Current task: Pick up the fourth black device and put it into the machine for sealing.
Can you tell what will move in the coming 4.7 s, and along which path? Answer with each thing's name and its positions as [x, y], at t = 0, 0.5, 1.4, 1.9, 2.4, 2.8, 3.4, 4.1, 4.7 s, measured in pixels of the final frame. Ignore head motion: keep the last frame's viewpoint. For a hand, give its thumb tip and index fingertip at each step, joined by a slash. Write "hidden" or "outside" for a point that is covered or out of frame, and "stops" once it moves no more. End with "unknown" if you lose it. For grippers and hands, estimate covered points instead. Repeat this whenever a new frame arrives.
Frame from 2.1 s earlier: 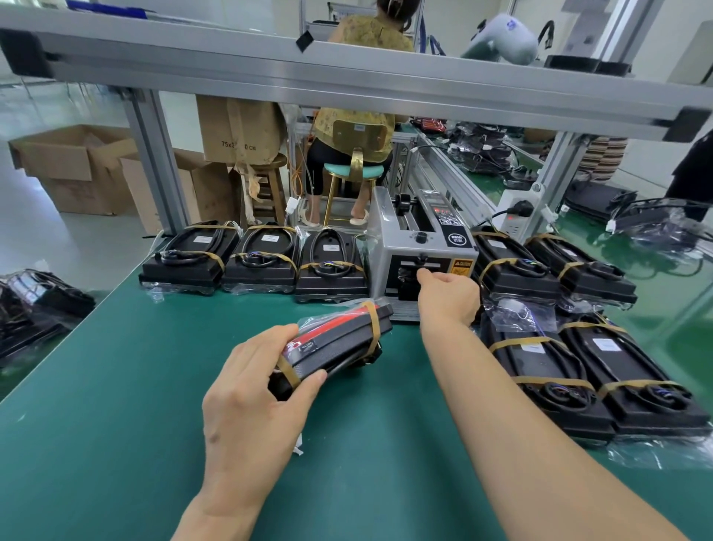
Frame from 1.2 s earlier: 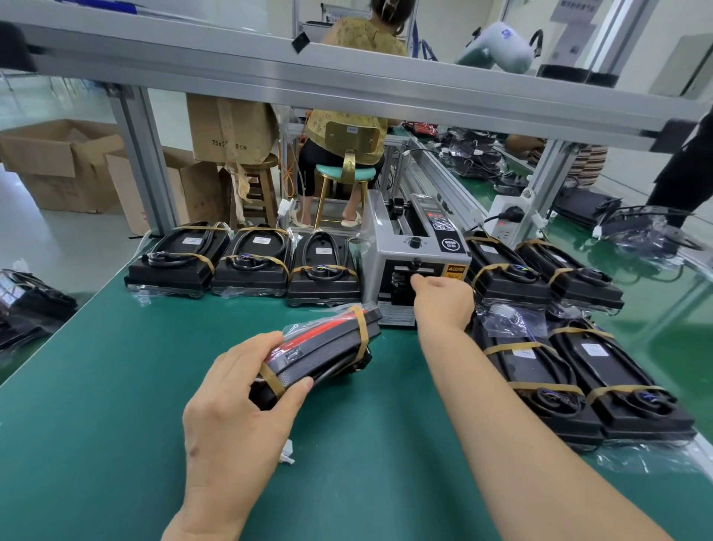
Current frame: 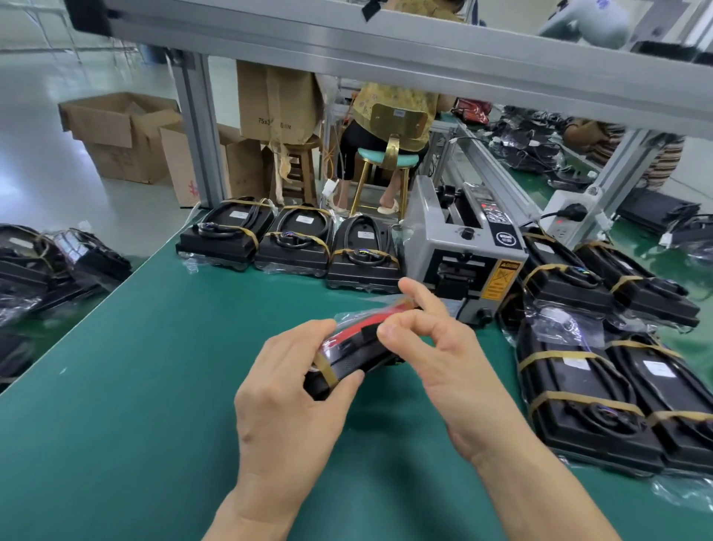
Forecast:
black device with rubber bands and plastic film: [359, 348] [359, 352] [353, 355] [353, 356] [359, 353] [339, 352] [317, 368] [317, 374] [316, 379]
left hand: [354, 384]/[336, 328] [361, 379]/[337, 330] [360, 371]/[333, 328] [358, 374]/[332, 332] [357, 376]/[333, 333] [332, 389]/[314, 339] [388, 377]/[373, 306] [392, 372]/[387, 324] [395, 375]/[387, 325]
right hand: [375, 331]/[370, 349] [353, 351]/[352, 362] [351, 348]/[348, 365] [355, 351]/[356, 373] [366, 345]/[378, 316] [361, 339]/[385, 305] [389, 352]/[389, 321] [478, 281]/[478, 280] [461, 267]/[473, 275]

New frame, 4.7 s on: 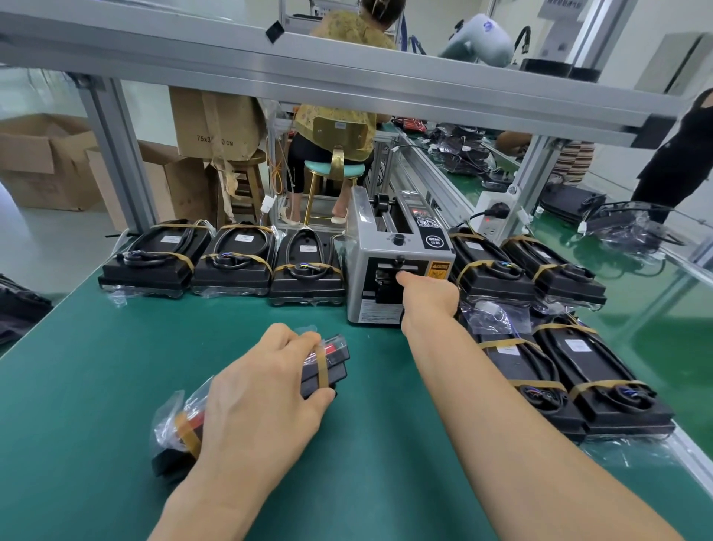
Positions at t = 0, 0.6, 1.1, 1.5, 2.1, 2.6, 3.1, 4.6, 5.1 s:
black device with rubber bands and plastic film: [252, 404] [253, 395] [249, 398] [250, 399] [249, 399] [250, 398] [251, 401] [313, 359] [313, 357]
left hand: [334, 387]/[323, 339] [326, 393]/[303, 351] [330, 388]/[307, 352] [331, 388]/[308, 352] [329, 391]/[307, 355] [326, 394]/[307, 357] [330, 389]/[309, 359] [332, 362]/[331, 281] [324, 355]/[317, 315]
right hand: [398, 272]/[410, 278] [342, 330]/[337, 332] [338, 348]/[328, 357] [339, 350]/[328, 356] [334, 348]/[326, 355] [334, 346]/[334, 353] [319, 358]/[335, 340] [319, 313]/[306, 294] [366, 286]/[348, 290]

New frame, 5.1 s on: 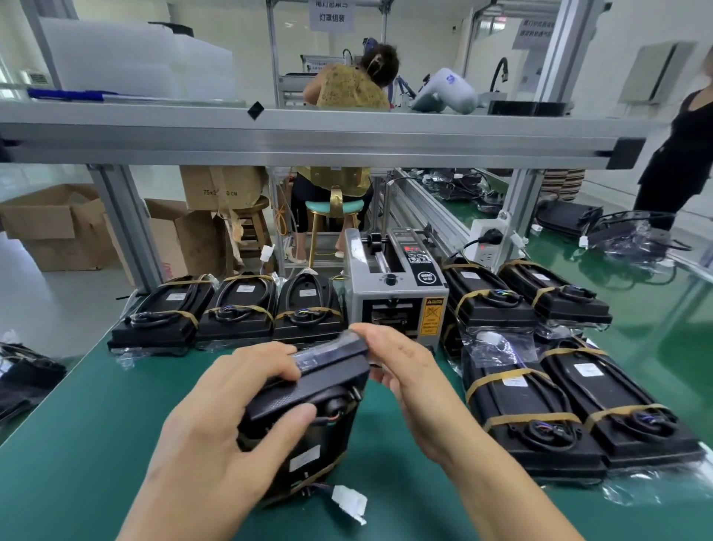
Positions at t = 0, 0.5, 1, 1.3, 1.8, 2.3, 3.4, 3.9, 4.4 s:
black device with rubber bands and plastic film: [305, 415] [309, 419] [302, 422] [265, 431] [275, 420] [305, 438] [309, 434] [303, 438] [296, 450]
left hand: [310, 416]/[303, 374] [314, 403]/[316, 363] [312, 409]/[301, 354] [253, 433]/[235, 376] [190, 460]/[185, 405] [252, 452]/[244, 400] [275, 468]/[251, 413] [265, 469]/[242, 411] [261, 476]/[231, 414]
right hand: [356, 334]/[340, 340] [400, 310]/[396, 318] [311, 357]/[316, 365] [339, 415]/[335, 354] [301, 448]/[302, 386] [335, 453]/[323, 402] [404, 314]/[402, 320] [330, 337]/[328, 347] [247, 422]/[249, 427]

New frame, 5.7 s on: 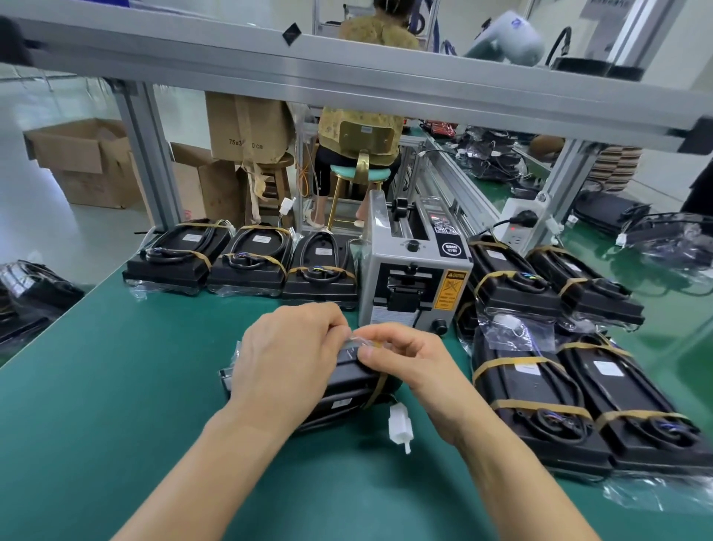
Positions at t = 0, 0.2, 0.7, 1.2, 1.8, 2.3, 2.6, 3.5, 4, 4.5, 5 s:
black device with rubber bands and plastic film: [312, 385] [310, 384] [317, 379] [316, 379] [309, 382] [309, 385] [308, 383] [319, 383] [352, 379] [332, 372] [333, 378]
left hand: [343, 317]/[343, 323] [347, 329]/[350, 323] [351, 411]/[355, 359] [351, 414]/[353, 361] [349, 407]/[351, 360] [350, 406]/[353, 359] [350, 400]/[353, 354] [353, 402]/[351, 345] [318, 419]/[304, 338] [353, 358]/[347, 306] [330, 326]/[331, 294]
right hand: [357, 352]/[350, 342] [357, 342]/[351, 346] [427, 293]/[422, 292] [421, 277]/[416, 286] [360, 350]/[361, 357] [362, 346]/[364, 358] [354, 347]/[353, 351] [415, 361]/[412, 336] [367, 390]/[394, 311] [329, 396]/[359, 314] [324, 392]/[329, 319]

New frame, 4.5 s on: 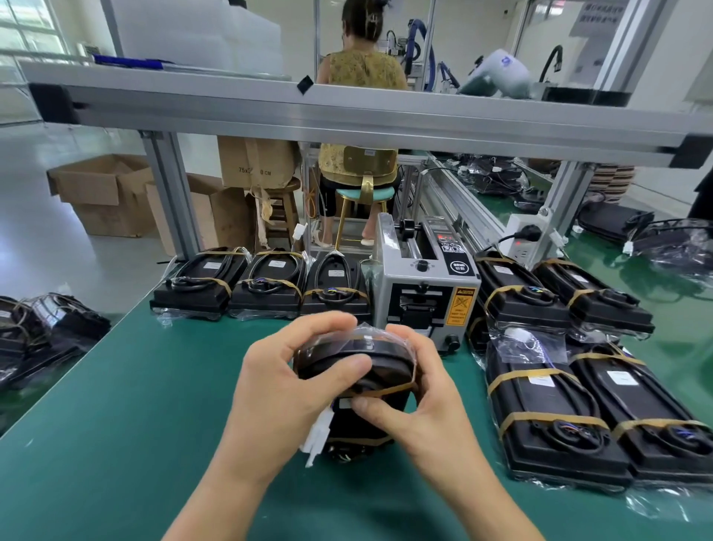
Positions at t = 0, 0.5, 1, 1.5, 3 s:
black device with rubber bands and plastic film: [354, 388] [356, 394] [339, 385] [342, 389] [338, 400]
left hand: [374, 375]/[366, 327] [352, 346]/[351, 316] [373, 400]/[348, 331] [379, 405]/[358, 331] [384, 411]/[361, 344]
right hand: [352, 412]/[376, 334] [348, 408]/[349, 339] [416, 322]/[418, 308] [425, 295]/[428, 303] [359, 353]/[369, 344]

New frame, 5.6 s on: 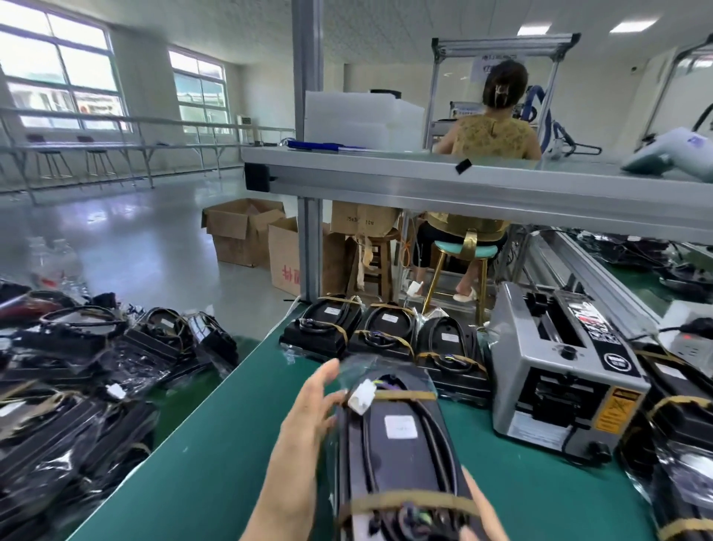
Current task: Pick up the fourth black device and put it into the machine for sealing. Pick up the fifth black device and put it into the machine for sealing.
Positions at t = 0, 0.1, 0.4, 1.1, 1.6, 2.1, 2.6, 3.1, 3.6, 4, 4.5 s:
black device with rubber bands and plastic film: [399, 463] [405, 424] [377, 313] [329, 301] stops
black device with rubber bands and plastic film: [693, 502] [693, 502] [693, 502] [693, 502] [693, 502] [693, 502] [693, 502] outside outside outside outside
left hand: [323, 377]/[345, 363] [329, 401]/[341, 389] outside/[395, 496] [396, 494]/[381, 478] [397, 494]/[379, 485] [391, 445]/[383, 400] [381, 494]/[354, 467] outside/[632, 486] outside/[648, 528] outside/[628, 478] outside/[520, 449]

